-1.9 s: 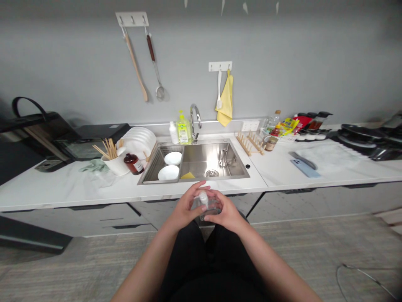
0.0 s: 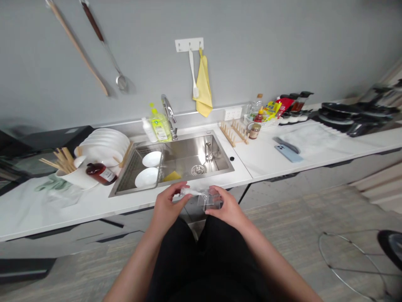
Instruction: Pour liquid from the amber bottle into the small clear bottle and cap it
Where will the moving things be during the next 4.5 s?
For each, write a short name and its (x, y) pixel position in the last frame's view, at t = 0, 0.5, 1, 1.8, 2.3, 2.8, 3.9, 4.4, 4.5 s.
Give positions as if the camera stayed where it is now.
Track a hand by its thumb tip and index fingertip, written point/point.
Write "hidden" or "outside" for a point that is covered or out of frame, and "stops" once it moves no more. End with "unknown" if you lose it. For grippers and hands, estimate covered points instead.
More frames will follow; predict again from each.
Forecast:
small clear square bottle: (212, 200) (240, 175) (236, 171) (203, 173) (190, 166) (187, 166) (190, 167) (192, 149) (190, 147)
white pump cap with tube: (188, 191) (225, 152) (234, 149) stops
amber bottle with white label: (102, 174) (102, 174) (102, 174) (102, 174) (102, 174) (99, 173) (145, 166) (174, 148) (174, 146)
left hand: (191, 194)/(187, 184) (225, 153)/(223, 152) (234, 150)/(233, 149) (148, 177)/(148, 187) (120, 181)/(121, 187) (115, 170)/(93, 173) (154, 170)/(147, 166) (178, 154)/(174, 143) (178, 151)/(174, 140)
right hand: (205, 212)/(209, 188) (235, 181)/(241, 168) (232, 176)/(237, 165) (199, 181)/(205, 167) (184, 172)/(192, 162) (184, 173)/(190, 162) (186, 172)/(191, 162) (191, 155)/(192, 147) (189, 152)/(190, 144)

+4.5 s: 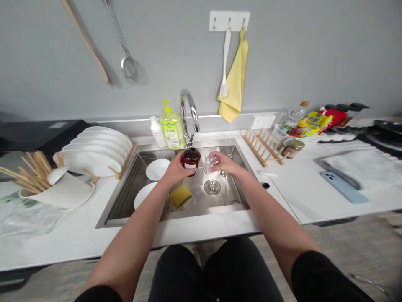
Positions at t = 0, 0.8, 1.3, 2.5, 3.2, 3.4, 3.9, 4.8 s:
left hand: (196, 170)/(191, 153) (194, 171)/(188, 155) (193, 171)/(190, 156) (188, 170)/(190, 155) (186, 170)/(190, 156) stops

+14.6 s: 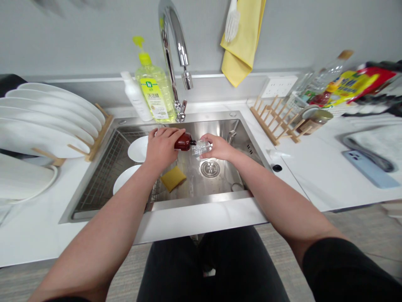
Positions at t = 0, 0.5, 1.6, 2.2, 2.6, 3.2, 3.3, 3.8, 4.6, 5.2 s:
small clear square bottle: (202, 148) (202, 148) (202, 148) (202, 147) (201, 145) (206, 141) (207, 141) (248, 164) (324, 201) (319, 188)
amber bottle with white label: (181, 142) (181, 142) (181, 141) (181, 141) (180, 138) (170, 135) (168, 135) (168, 136) (177, 189) (154, 251)
left hand: (176, 147)/(185, 130) (176, 147)/(185, 129) (176, 147)/(185, 130) (176, 147)/(183, 130) (182, 150)/(179, 128) (181, 144)/(167, 128) (179, 143)/(166, 128) (179, 143)/(166, 128) (195, 200)/(174, 166) (177, 255)/(155, 213)
right hand: (201, 157)/(200, 143) (201, 157)/(200, 143) (201, 158)/(200, 143) (200, 157)/(200, 142) (200, 154)/(201, 139) (203, 153)/(208, 135) (205, 153)/(210, 135) (246, 179)/(251, 152) (324, 216)/(322, 188) (325, 202)/(316, 171)

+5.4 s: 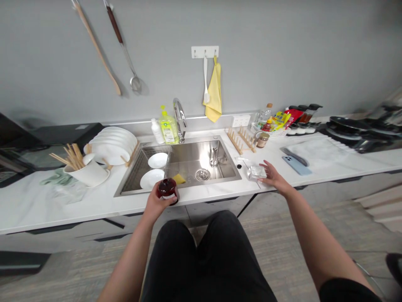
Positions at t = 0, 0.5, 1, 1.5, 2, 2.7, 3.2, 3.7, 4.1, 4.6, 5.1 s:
small clear square bottle: (256, 172) (256, 172) (257, 173) (257, 173) (258, 174) (215, 205) (198, 208) (195, 198) (194, 196) (200, 208) (198, 219)
white pump cap with tube: (241, 159) (241, 159) (241, 159) (241, 159) (241, 159) (241, 159) (241, 159) (240, 158) (244, 156) (217, 182) (204, 195)
amber bottle with white label: (168, 191) (166, 191) (154, 194) (159, 191) stops
left hand: (177, 197)/(168, 183) (174, 196)/(166, 183) (160, 201)/(152, 189) (167, 198)/(159, 189) (156, 204)/(143, 193) (212, 225)/(205, 192) (202, 222)/(197, 201) (198, 210)/(192, 194) (198, 207)/(192, 192) (203, 222)/(196, 200) (201, 235)/(194, 209)
right hand: (259, 177)/(263, 161) (258, 177)/(264, 164) (253, 181)/(259, 164) (253, 180)/(258, 168) (253, 180)/(260, 168) (211, 220)/(216, 193) (204, 222)/(203, 188) (240, 162)/(240, 154) (239, 156)/(241, 154) (214, 185)/(216, 176) (197, 205)/(201, 191)

